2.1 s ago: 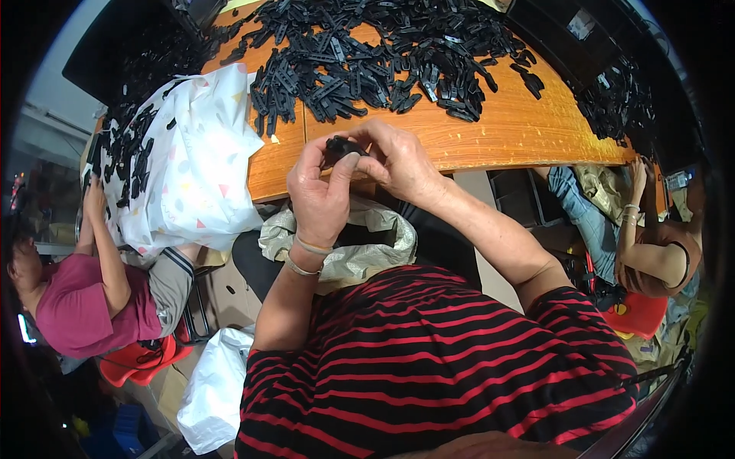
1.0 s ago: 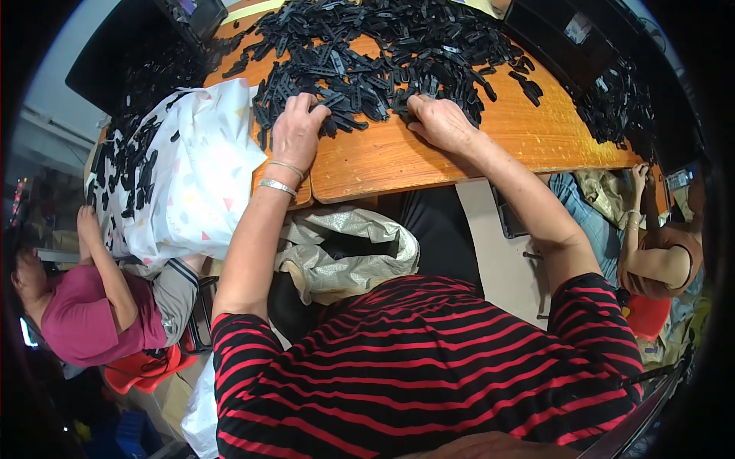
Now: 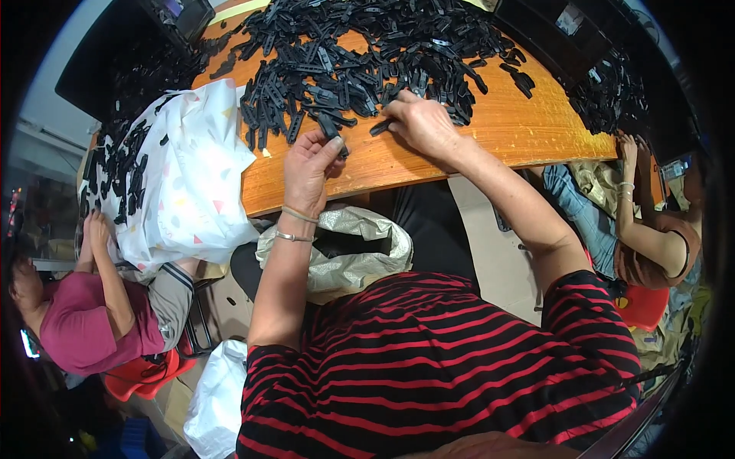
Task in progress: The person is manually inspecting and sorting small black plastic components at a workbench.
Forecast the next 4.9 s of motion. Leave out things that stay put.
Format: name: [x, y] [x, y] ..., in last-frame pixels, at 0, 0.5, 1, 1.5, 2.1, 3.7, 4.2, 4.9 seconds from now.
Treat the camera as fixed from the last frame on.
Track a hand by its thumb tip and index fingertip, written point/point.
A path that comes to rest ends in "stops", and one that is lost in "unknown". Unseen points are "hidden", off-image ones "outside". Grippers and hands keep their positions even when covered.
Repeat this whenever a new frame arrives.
black plastic clip piece: [331, 133] [344, 145] [347, 151] [339, 146] [340, 155] hidden hidden hidden
black plastic clip piece: [381, 126] [368, 131] [363, 145] [356, 143] [349, 150] hidden hidden hidden
black plastic clip piece: hidden [300, 147] [300, 147] [300, 147] [300, 147] [328, 155] [324, 148] [333, 150]
black plastic clip piece: hidden hidden [397, 115] [397, 115] [397, 115] [409, 128] [404, 130] [350, 142]
left hand: [338, 140]/[332, 133] [355, 151]/[341, 142] [347, 151]/[338, 129] [349, 151]/[342, 137] [352, 156]/[341, 135] [317, 156]/[311, 150] [331, 155]/[327, 143] [350, 153]/[343, 136]
right hand: [394, 123]/[394, 114] [371, 136]/[368, 123] [364, 151]/[365, 136] [358, 152]/[356, 135] [354, 163]/[354, 135] [424, 135]/[418, 127] [405, 133]/[411, 122] [359, 152]/[358, 132]

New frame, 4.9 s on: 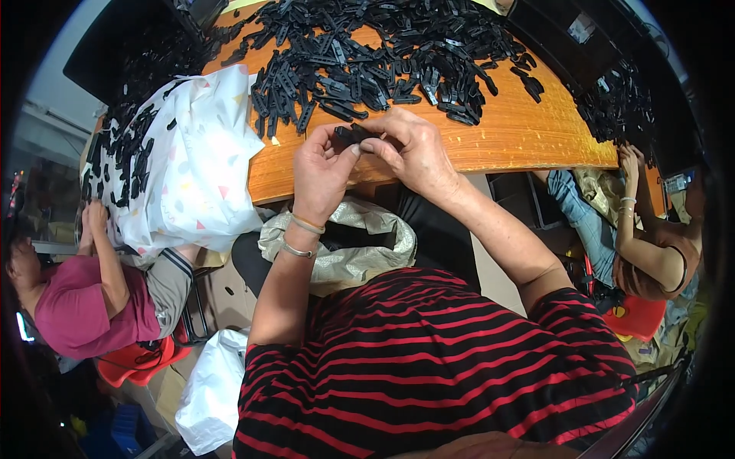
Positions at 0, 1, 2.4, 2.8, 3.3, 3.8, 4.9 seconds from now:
black plastic clip piece: [343, 140] [333, 174] hidden hidden hidden hidden hidden
black plastic clip piece: [359, 134] [337, 171] hidden hidden hidden hidden hidden
black plastic clip piece: hidden hidden [351, 143] [329, 139] [335, 144] [333, 160] hidden
black plastic clip piece: hidden hidden [353, 122] [351, 127] [349, 141] [344, 158] hidden
left hand: [359, 145]/[353, 127] [350, 169]/[351, 167] [345, 143]/[347, 136] [341, 141]/[338, 128] [349, 147]/[340, 126] [348, 158]/[345, 148] [347, 112]/[339, 114]
right hand: [368, 144]/[369, 125] [346, 195]/[359, 173] [355, 126]/[362, 114] [356, 129]/[358, 118] [356, 150]/[355, 133] [345, 169]/[354, 148] [399, 91]/[393, 83]

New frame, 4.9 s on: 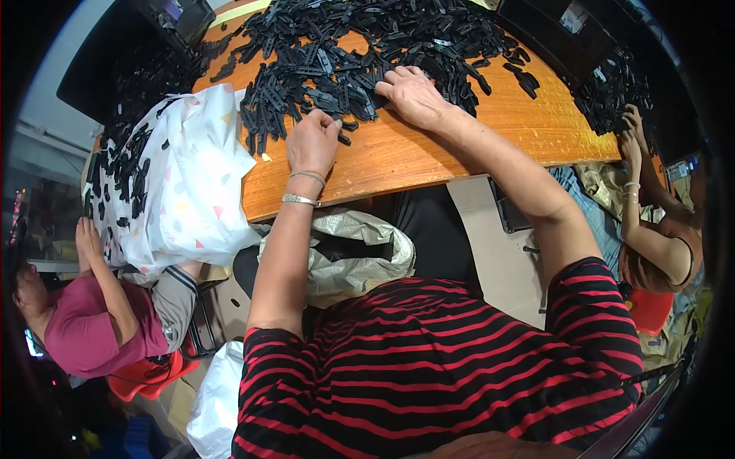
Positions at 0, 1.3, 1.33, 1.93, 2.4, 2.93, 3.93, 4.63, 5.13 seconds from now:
black plastic clip piece: [341, 137] [339, 139] [339, 139] [328, 142] [328, 147] [329, 145] hidden hidden hidden
black plastic clip piece: hidden [370, 150] [370, 149] [344, 142] [342, 149] [343, 145] hidden hidden hidden
black plastic clip piece: hidden hidden hidden [335, 122] [335, 122] [335, 122] [335, 122] [344, 133] [334, 138]
left hand: [337, 122]/[330, 125] [335, 146]/[329, 137] [335, 146]/[329, 136] [342, 152]/[334, 139] [342, 155]/[335, 138] [343, 154]/[335, 136] [339, 222]/[336, 219] [332, 131]/[333, 125] [331, 146]/[324, 134]
right hand: [389, 97]/[383, 90] [377, 154]/[374, 141] [378, 154]/[374, 141] [347, 152]/[350, 138] [347, 157]/[347, 142] [353, 150]/[353, 136] [362, 218]/[362, 196] [401, 119]/[407, 110] [405, 143]/[394, 134]

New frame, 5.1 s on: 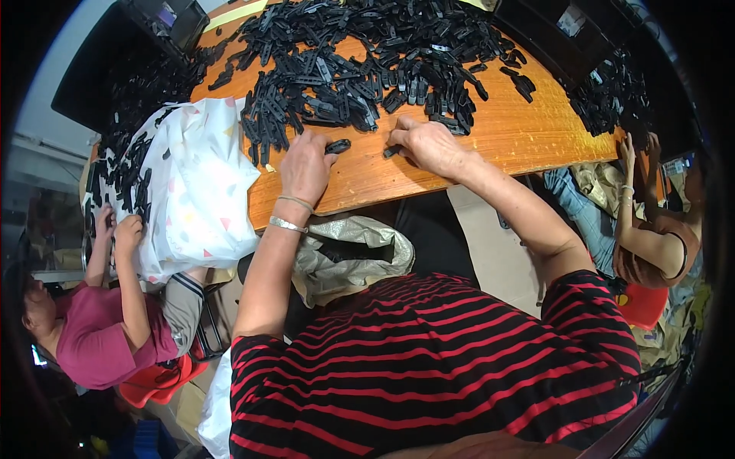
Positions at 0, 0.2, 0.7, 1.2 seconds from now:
black plastic clip piece: [336, 147] [344, 150] [332, 162] [331, 158]
black plastic clip piece: [393, 150] [373, 132] [356, 157] [348, 155]
left hand: [333, 154]/[326, 142] [341, 159]/[333, 147] [340, 162]/[340, 154] [341, 163]/[336, 143]
right hand: [405, 149]/[394, 140] [383, 145]/[382, 132] [356, 165]/[358, 149] [354, 164]/[353, 148]

